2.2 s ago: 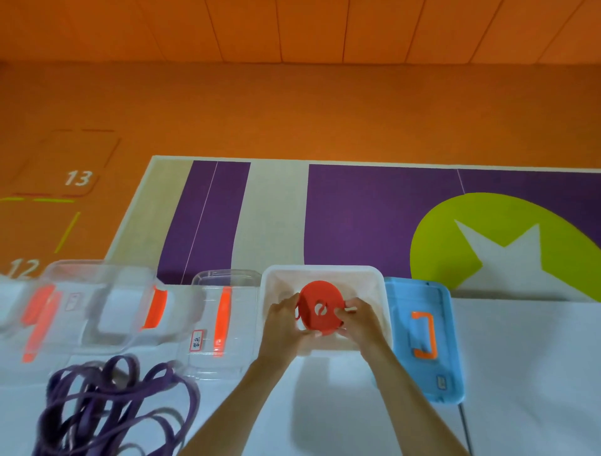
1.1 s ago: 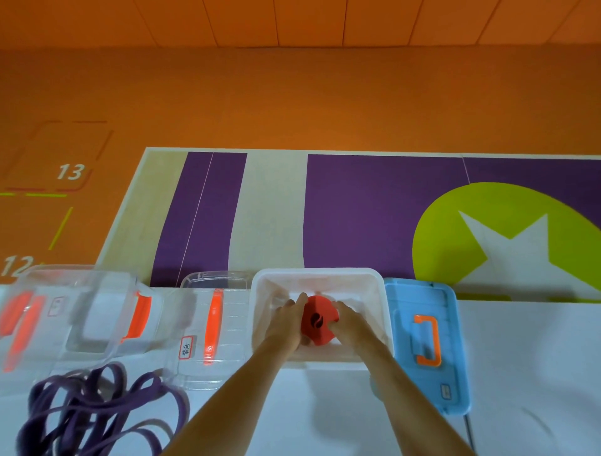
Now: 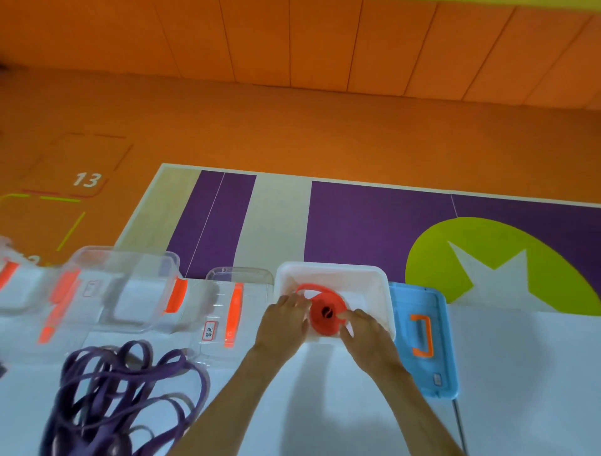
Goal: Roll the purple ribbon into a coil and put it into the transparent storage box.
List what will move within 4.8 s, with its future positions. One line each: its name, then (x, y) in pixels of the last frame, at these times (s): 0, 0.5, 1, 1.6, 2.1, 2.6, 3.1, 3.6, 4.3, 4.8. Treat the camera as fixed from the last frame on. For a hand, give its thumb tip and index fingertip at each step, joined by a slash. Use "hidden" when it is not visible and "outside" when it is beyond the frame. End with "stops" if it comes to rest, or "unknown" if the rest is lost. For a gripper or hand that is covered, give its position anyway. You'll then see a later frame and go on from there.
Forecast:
purple ribbon: (117, 400) (117, 400) (117, 400) (123, 416) (85, 425) (89, 421) (53, 429) (26, 437) (20, 400) (39, 419)
left hand: (302, 317)/(308, 299) (202, 409)/(204, 391) outside/(85, 451) (23, 419)/(45, 398) (46, 366)/(49, 361) (23, 353)/(27, 343) outside outside outside outside
right hand: (342, 322)/(339, 314) (278, 382)/(280, 364) (165, 420)/(172, 398) (151, 378)/(151, 376) (91, 390)/(104, 345) (123, 396)/(122, 393) (58, 399)/(69, 383) (20, 409)/(57, 371) (62, 439)/(100, 455) (71, 455)/outside

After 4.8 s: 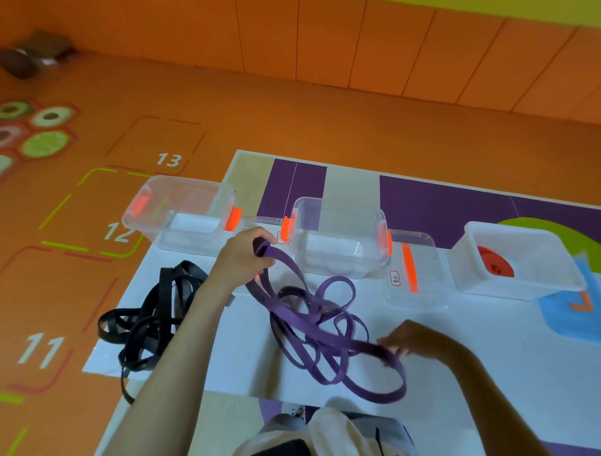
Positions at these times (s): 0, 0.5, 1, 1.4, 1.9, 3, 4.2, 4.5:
purple ribbon: (317, 324) (308, 325) (327, 306) (336, 304) (328, 304) (329, 294) (340, 302) (337, 304)
left hand: (271, 265)/(276, 247) (279, 243)/(297, 225) (346, 199)/(363, 177) (361, 278)/(357, 235) (330, 203)/(349, 200) (260, 190)/(265, 180) (340, 304)/(331, 300) (323, 305)/(318, 300)
right hand: (380, 345)/(385, 360) (329, 299)/(323, 293) (325, 240)/(334, 212) (347, 206)/(360, 205) (317, 287)/(314, 258) (364, 238)/(362, 241) (378, 244)/(371, 247) (387, 247)/(380, 250)

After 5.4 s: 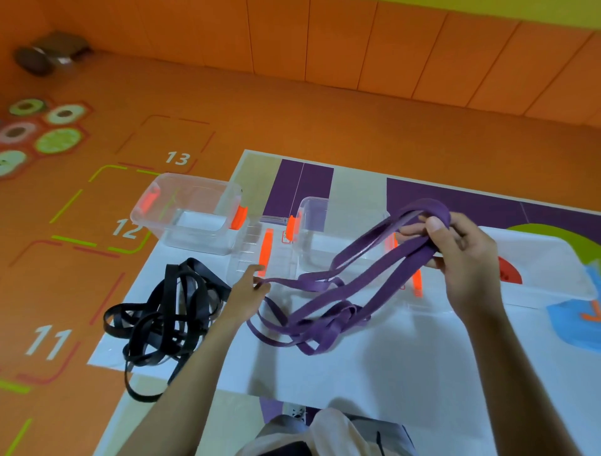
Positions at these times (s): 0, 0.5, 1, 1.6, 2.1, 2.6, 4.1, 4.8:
purple ribbon: (338, 296) (336, 281) (327, 302) (325, 314) (325, 310) (323, 314) (324, 301) (328, 301)
left hand: (266, 286)/(266, 270) (352, 293)/(345, 306) (324, 279)/(332, 287) (335, 273)/(333, 267) (326, 349)/(300, 318) (288, 337)/(282, 321) (250, 321)/(241, 301) (329, 319)/(313, 278)
right hand: (435, 219)/(420, 219) (381, 206)/(373, 207) (384, 255)/(391, 277) (337, 293)/(340, 283) (359, 268)/(356, 282) (376, 266)/(364, 276) (395, 265)/(383, 278) (393, 250)/(379, 287)

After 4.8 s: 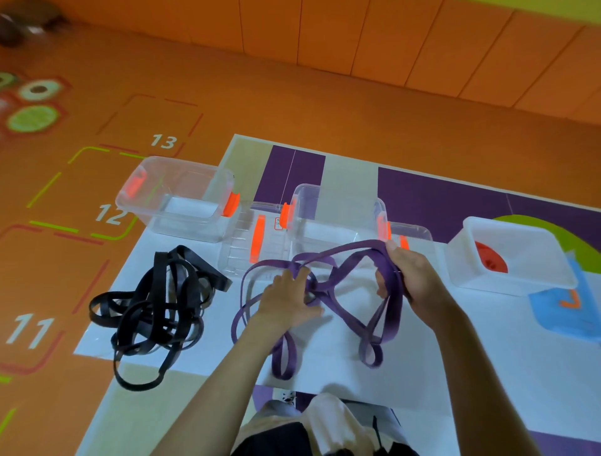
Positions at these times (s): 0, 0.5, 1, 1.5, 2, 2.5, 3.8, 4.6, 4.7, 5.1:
purple ribbon: (324, 290) (326, 290) (312, 302) (296, 310) (311, 304) (320, 302) (325, 302) (316, 296) (317, 297) (327, 298)
left hand: (324, 307)/(307, 267) (291, 259)/(288, 250) (275, 220)/(278, 236) (315, 226)/(306, 219) (333, 192)/(337, 180) (356, 185)/(353, 180) (324, 185)/(325, 181) (350, 221)/(345, 207) (351, 221)/(343, 209) (347, 217)/(341, 201)
right hand: (391, 240)/(377, 276) (387, 248)/(382, 279) (375, 279)/(367, 299) (355, 243)/(344, 239) (343, 211)/(334, 210) (340, 210)/(330, 205) (359, 186)/(358, 179) (334, 198)/(346, 189) (338, 196)/(351, 191) (348, 213)/(339, 191)

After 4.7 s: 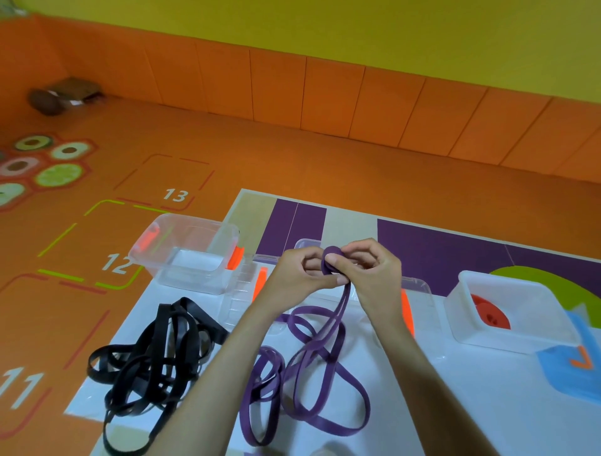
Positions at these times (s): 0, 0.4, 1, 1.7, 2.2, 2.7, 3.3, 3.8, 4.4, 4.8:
purple ribbon: (312, 353) (321, 354) (313, 358) (312, 356) (313, 359) (316, 352) (329, 351) (330, 349) (330, 355) (340, 343)
left hand: (344, 278)/(336, 267) (340, 274)/(334, 260) (335, 269)/(333, 264) (328, 272)/(319, 265) (332, 284)/(331, 266) (330, 267)/(324, 257) (339, 278)/(337, 271) (328, 261)/(331, 258) (340, 279)/(339, 273) (337, 262)/(336, 254)
right hand: (330, 256)/(342, 252) (340, 271)/(332, 251) (334, 280)/(342, 267) (341, 282)/(343, 271) (346, 275)/(347, 267) (339, 283)/(341, 263) (341, 286)/(340, 270) (347, 274)/(353, 256) (341, 284)/(342, 265) (350, 270)/(356, 250)

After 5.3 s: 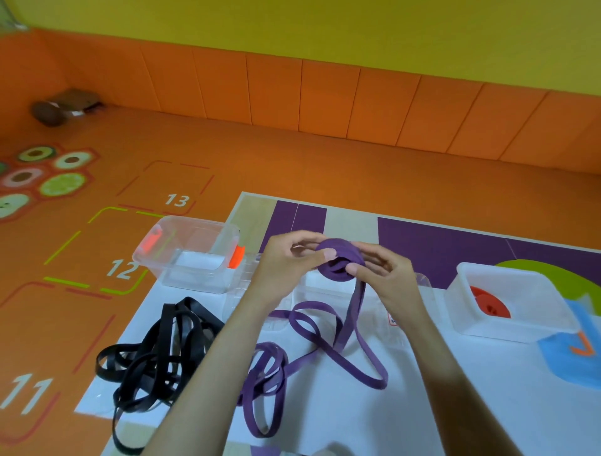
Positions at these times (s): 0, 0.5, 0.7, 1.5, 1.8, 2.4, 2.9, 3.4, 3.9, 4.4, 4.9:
purple ribbon: (338, 329) (340, 329) (344, 325) (327, 328) (332, 308) (335, 286) (336, 254) (341, 198) (337, 226) (341, 241) (347, 247)
left hand: (332, 251)/(331, 240) (333, 265)/(332, 262) (330, 268)/(331, 263) (326, 312)/(325, 296) (324, 289)/(320, 272) (332, 271)/(328, 258) (334, 232)/(333, 224) (338, 167)/(337, 159) (326, 203)/(323, 197) (328, 223)/(324, 219) (346, 233)/(342, 219)
right hand: (347, 267)/(351, 243) (344, 274)/(344, 253) (346, 267)/(348, 251) (327, 309)/(337, 275) (345, 289)/(343, 273) (347, 280)/(347, 264) (351, 249)/(352, 231) (357, 183)/(360, 162) (353, 221)/(358, 201) (357, 229)/(363, 222) (359, 239)/(365, 223)

